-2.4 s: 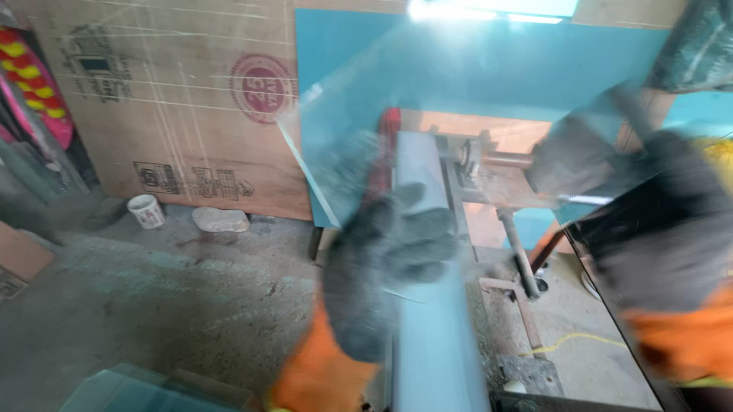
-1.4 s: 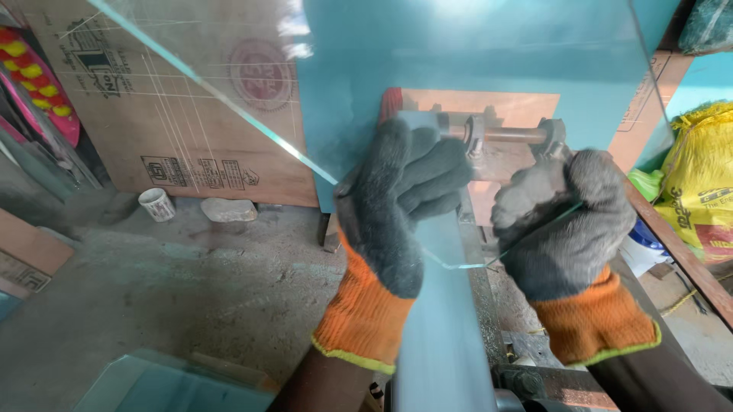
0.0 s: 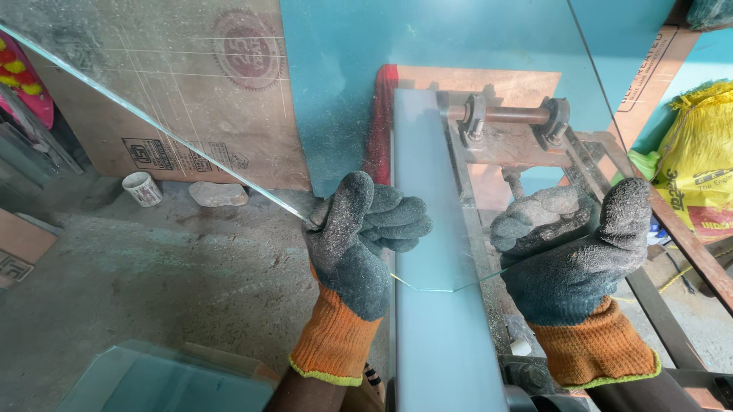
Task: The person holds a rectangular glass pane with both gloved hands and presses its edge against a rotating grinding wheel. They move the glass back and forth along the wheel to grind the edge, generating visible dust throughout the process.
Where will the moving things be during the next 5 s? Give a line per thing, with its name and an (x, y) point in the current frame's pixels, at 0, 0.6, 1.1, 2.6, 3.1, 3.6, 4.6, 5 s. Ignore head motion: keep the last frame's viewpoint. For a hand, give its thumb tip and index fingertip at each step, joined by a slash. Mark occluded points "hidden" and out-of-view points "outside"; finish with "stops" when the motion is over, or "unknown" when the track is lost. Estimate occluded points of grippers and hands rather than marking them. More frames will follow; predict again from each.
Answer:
clear glass pane: (355, 103) (350, 108) (359, 112) (362, 119) (347, 125) (341, 130) (325, 131) (319, 132)
left hand: (359, 177)/(380, 199) (358, 179)/(381, 199) (362, 179)/(381, 201) (368, 186)/(362, 219) (354, 189)/(378, 206) (349, 192)/(374, 213) (332, 199)/(365, 212) (331, 198)/(361, 213)
right hand: (639, 195)/(565, 218) (638, 191)/(573, 213) (639, 192)/(572, 217) (636, 199)/(570, 230) (636, 195)/(544, 217) (627, 204)/(537, 222) (620, 193)/(548, 209) (611, 188)/(540, 205)

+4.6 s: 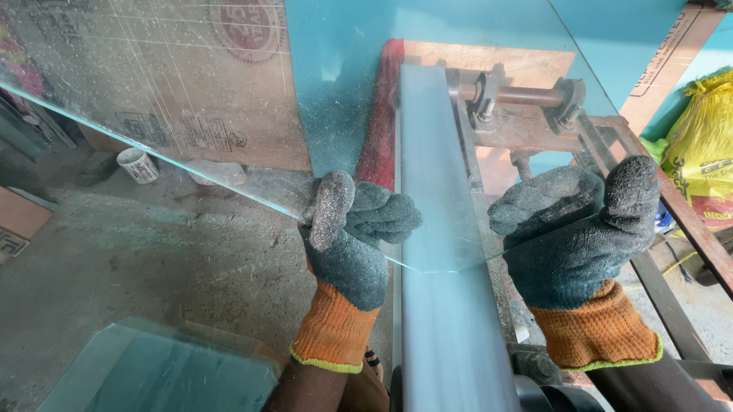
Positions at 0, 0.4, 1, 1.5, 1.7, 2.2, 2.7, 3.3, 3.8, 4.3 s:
clear glass pane: (326, 103) (320, 104) (317, 107) (315, 106) (315, 104) (316, 106) (314, 106) (311, 106) (306, 108) (304, 109)
left hand: (334, 178)/(370, 193) (332, 177)/(365, 194) (330, 179)/(361, 195) (327, 179)/(358, 197) (329, 175)/(357, 196) (328, 176)/(358, 193) (325, 176)/(356, 196) (320, 179)/(354, 194) (319, 181)/(353, 196) (313, 184)/(352, 200)
right hand: (648, 177)/(566, 193) (639, 172)/(558, 189) (629, 159)/(558, 174) (626, 159)/(552, 179) (625, 158)/(553, 172) (627, 159)/(553, 178) (618, 160)/(552, 178) (613, 156)/(549, 175) (614, 157)/(552, 172) (612, 156)/(549, 167)

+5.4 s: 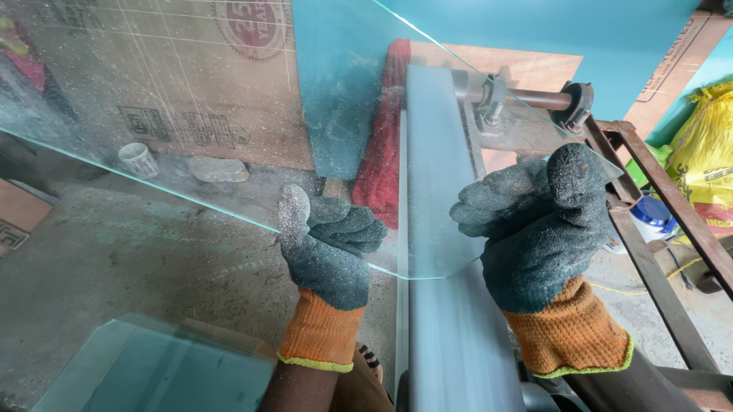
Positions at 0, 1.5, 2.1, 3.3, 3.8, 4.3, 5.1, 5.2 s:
clear glass pane: (281, 117) (297, 135) (288, 132) (301, 130) (268, 134) (257, 135) (265, 131) (273, 131)
left hand: (284, 192)/(330, 209) (283, 178)/(320, 221) (271, 176)/(317, 222) (272, 167)/(315, 217) (263, 181)/(309, 221) (256, 191)/(304, 233) (262, 183)/(310, 222) (266, 178)/(313, 220)
right hand: (577, 170)/(528, 176) (587, 154)/(517, 187) (583, 152)/(517, 182) (585, 153)/(513, 179) (569, 149)/(503, 174) (559, 151)/(494, 176) (566, 150)/(505, 174) (575, 152)/(511, 176)

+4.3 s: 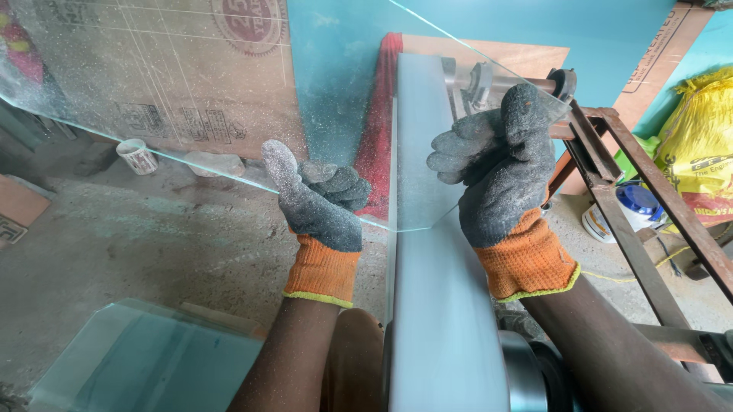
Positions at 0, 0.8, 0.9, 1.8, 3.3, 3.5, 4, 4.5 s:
clear glass pane: (269, 92) (276, 89) (283, 89) (309, 84) (325, 75) (328, 75) (336, 77) (340, 79)
left hand: (266, 147)/(308, 189) (272, 139)/(314, 177) (275, 135)/(317, 175) (297, 124)/(334, 160) (313, 117)/(338, 159) (314, 112)/(333, 164) (317, 111)/(333, 164) (319, 108)/(336, 159)
right hand: (525, 99)/(474, 129) (533, 102)/(484, 128) (541, 103)/(489, 131) (564, 107)/(523, 98) (573, 122)/(524, 119) (575, 122)/(519, 128) (576, 124)/(519, 130) (576, 115)/(516, 131)

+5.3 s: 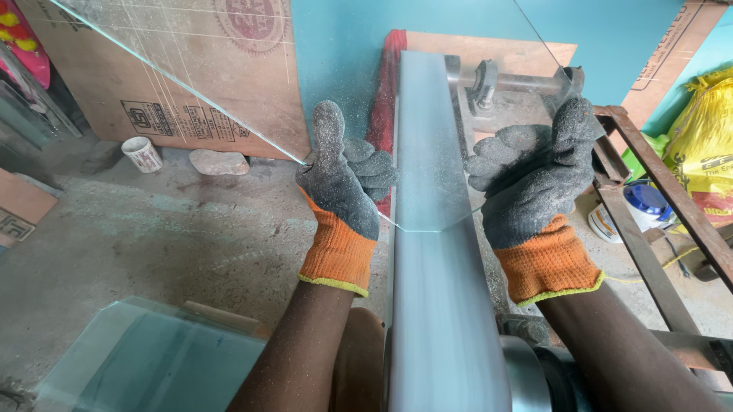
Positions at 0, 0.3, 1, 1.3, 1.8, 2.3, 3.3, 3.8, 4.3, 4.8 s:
clear glass pane: (353, 80) (348, 77) (352, 76) (353, 77) (350, 72) (355, 74) (345, 67) (345, 69) (348, 70) (351, 73)
right hand: (584, 111)/(542, 103) (585, 107)/(527, 121) (587, 111)/(528, 126) (589, 110)/(531, 115) (589, 112)/(538, 109) (590, 109)/(540, 105) (593, 113)/(539, 121) (597, 120)/(541, 134) (604, 122)/(530, 148) (605, 122)/(533, 144)

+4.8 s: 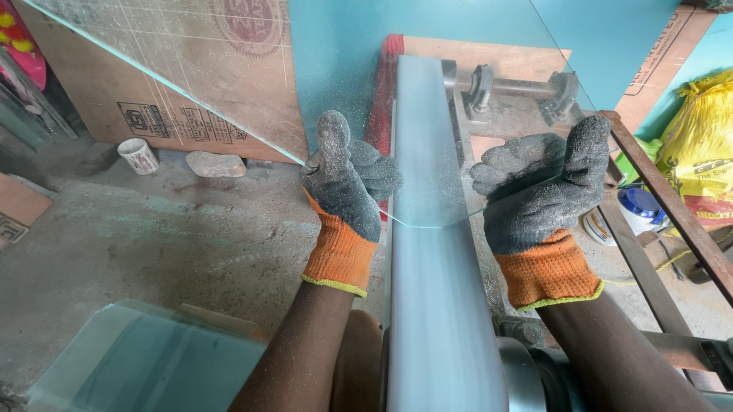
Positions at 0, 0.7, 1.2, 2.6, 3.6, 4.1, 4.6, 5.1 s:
left hand: (332, 114)/(352, 158) (329, 116)/(353, 153) (330, 124)/(358, 147) (327, 120)/(353, 160) (335, 115)/(350, 171) (347, 109)/(363, 154) stops
right hand: (604, 128)/(533, 149) (608, 128)/(531, 152) (607, 131)/(534, 143) (596, 119)/(542, 118) (595, 114)/(532, 134) (599, 117)/(532, 142) (598, 115)/(536, 137) (599, 114)/(536, 131)

